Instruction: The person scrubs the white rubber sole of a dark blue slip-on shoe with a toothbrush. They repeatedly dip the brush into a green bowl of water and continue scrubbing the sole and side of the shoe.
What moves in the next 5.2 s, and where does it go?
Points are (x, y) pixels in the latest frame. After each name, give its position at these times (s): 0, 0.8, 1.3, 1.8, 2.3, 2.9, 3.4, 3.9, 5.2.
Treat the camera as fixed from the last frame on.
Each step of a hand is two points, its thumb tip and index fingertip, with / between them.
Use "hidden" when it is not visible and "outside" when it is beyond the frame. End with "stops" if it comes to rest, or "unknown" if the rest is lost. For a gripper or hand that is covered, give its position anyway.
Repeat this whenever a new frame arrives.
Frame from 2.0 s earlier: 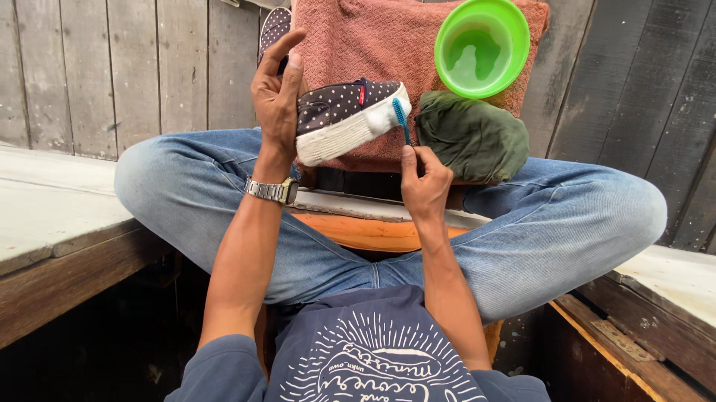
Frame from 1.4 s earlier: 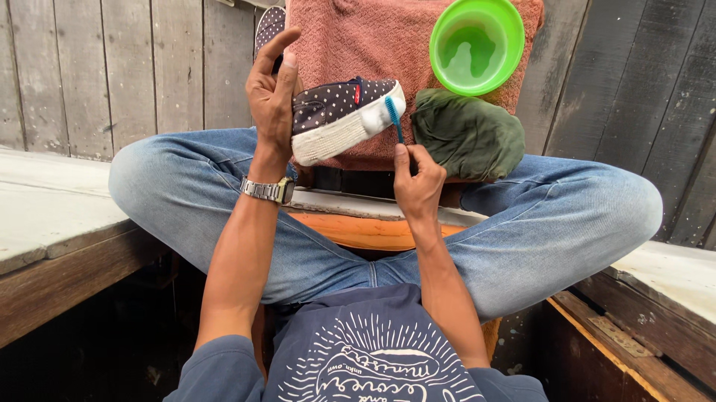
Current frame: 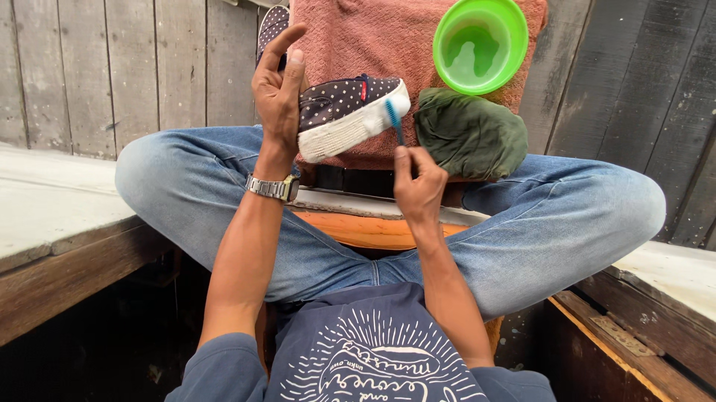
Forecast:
blue toothbrush: (399, 134) (397, 136) (404, 131) (387, 144) (403, 134) (408, 132) (406, 132) (407, 139) (387, 145)
right hand: (402, 149)/(401, 165) (402, 148)/(403, 161) (401, 147)/(401, 160) (386, 159)/(385, 166) (404, 150)/(401, 161) (409, 145)/(412, 157) (404, 148)/(401, 163) (403, 155)/(396, 173) (394, 156)/(392, 162)

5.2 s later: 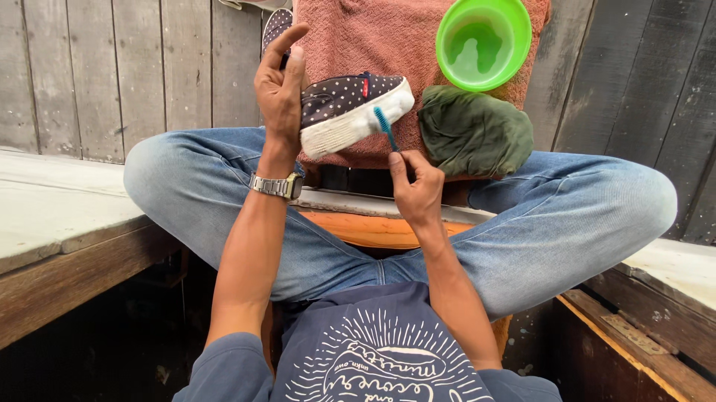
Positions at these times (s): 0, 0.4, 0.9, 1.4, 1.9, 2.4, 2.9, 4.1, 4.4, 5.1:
dark blue polka-dot slip-on shoe: (351, 113) (348, 108) (341, 108) (342, 106) (337, 107) (339, 108) (339, 107) (335, 94) stops
blue toothbrush: (392, 140) (396, 131) (402, 126) (416, 121) (401, 120) (403, 120) (417, 118) (407, 109) stops
left hand: (301, 45)/(305, 24) (299, 45)/(304, 23) (295, 54)/(297, 35) (296, 53)/(299, 36) (289, 56)/(294, 41) (290, 49)/(297, 34) (289, 52)/(296, 39) (292, 32)/(298, 17) (292, 21)/(299, 6) (298, 29)/(302, 14)
right hand: (398, 150)/(396, 157) (400, 143)/(399, 153) (408, 137)/(408, 146) (412, 136)/(411, 145) (404, 135)/(408, 144) (408, 133)/(406, 139) (417, 130)/(414, 141) (414, 120)/(403, 131) (411, 123)/(402, 131) (409, 126)/(401, 141)

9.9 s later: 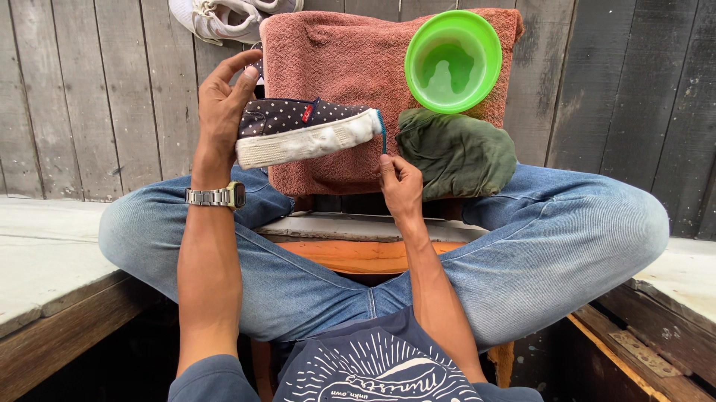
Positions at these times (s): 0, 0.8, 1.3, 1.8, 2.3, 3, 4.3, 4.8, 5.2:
dark blue polka-dot slip-on shoe: (303, 131) (302, 133) (311, 135) (314, 145) (328, 154) (333, 149) (325, 153) stops
blue toothbrush: (384, 142) (378, 146) (384, 147) (366, 173) (376, 180) (365, 192) (344, 199) (564, 58) (521, 38)
left hand: (256, 70)/(261, 54) (254, 69)/(258, 55) (261, 78)/(262, 62) (264, 91)/(265, 74) (286, 95)/(286, 72) (293, 92)/(292, 73) (280, 92)/(280, 70) (274, 88)/(275, 67) (274, 89)/(276, 71)
right hand: (383, 157)/(377, 176) (382, 161)/(378, 177) (383, 164)/(382, 180) (365, 188)/(366, 193) (377, 192)/(374, 205) (366, 211)/(367, 222) (351, 210)/(347, 225) (563, 74)/(520, 92) (528, 53)/(519, 70)

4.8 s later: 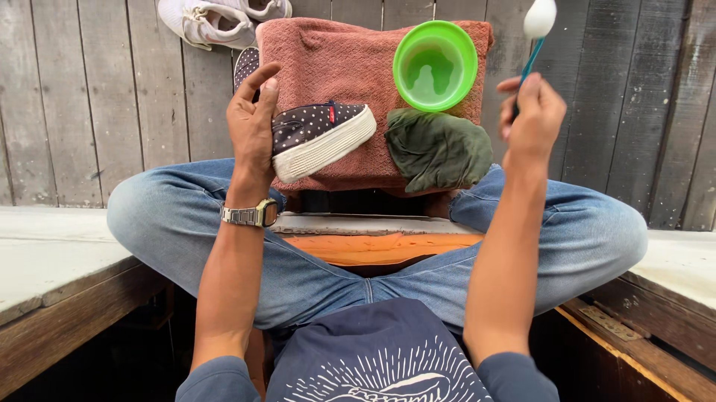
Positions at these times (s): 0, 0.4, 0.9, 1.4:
blue toothbrush: (530, 61) (492, 48) (498, 66) (519, 76)
right hand: (530, 75)/(495, 91) (497, 61)/(490, 76) (504, 78)/(506, 86) (517, 89)/(532, 87)

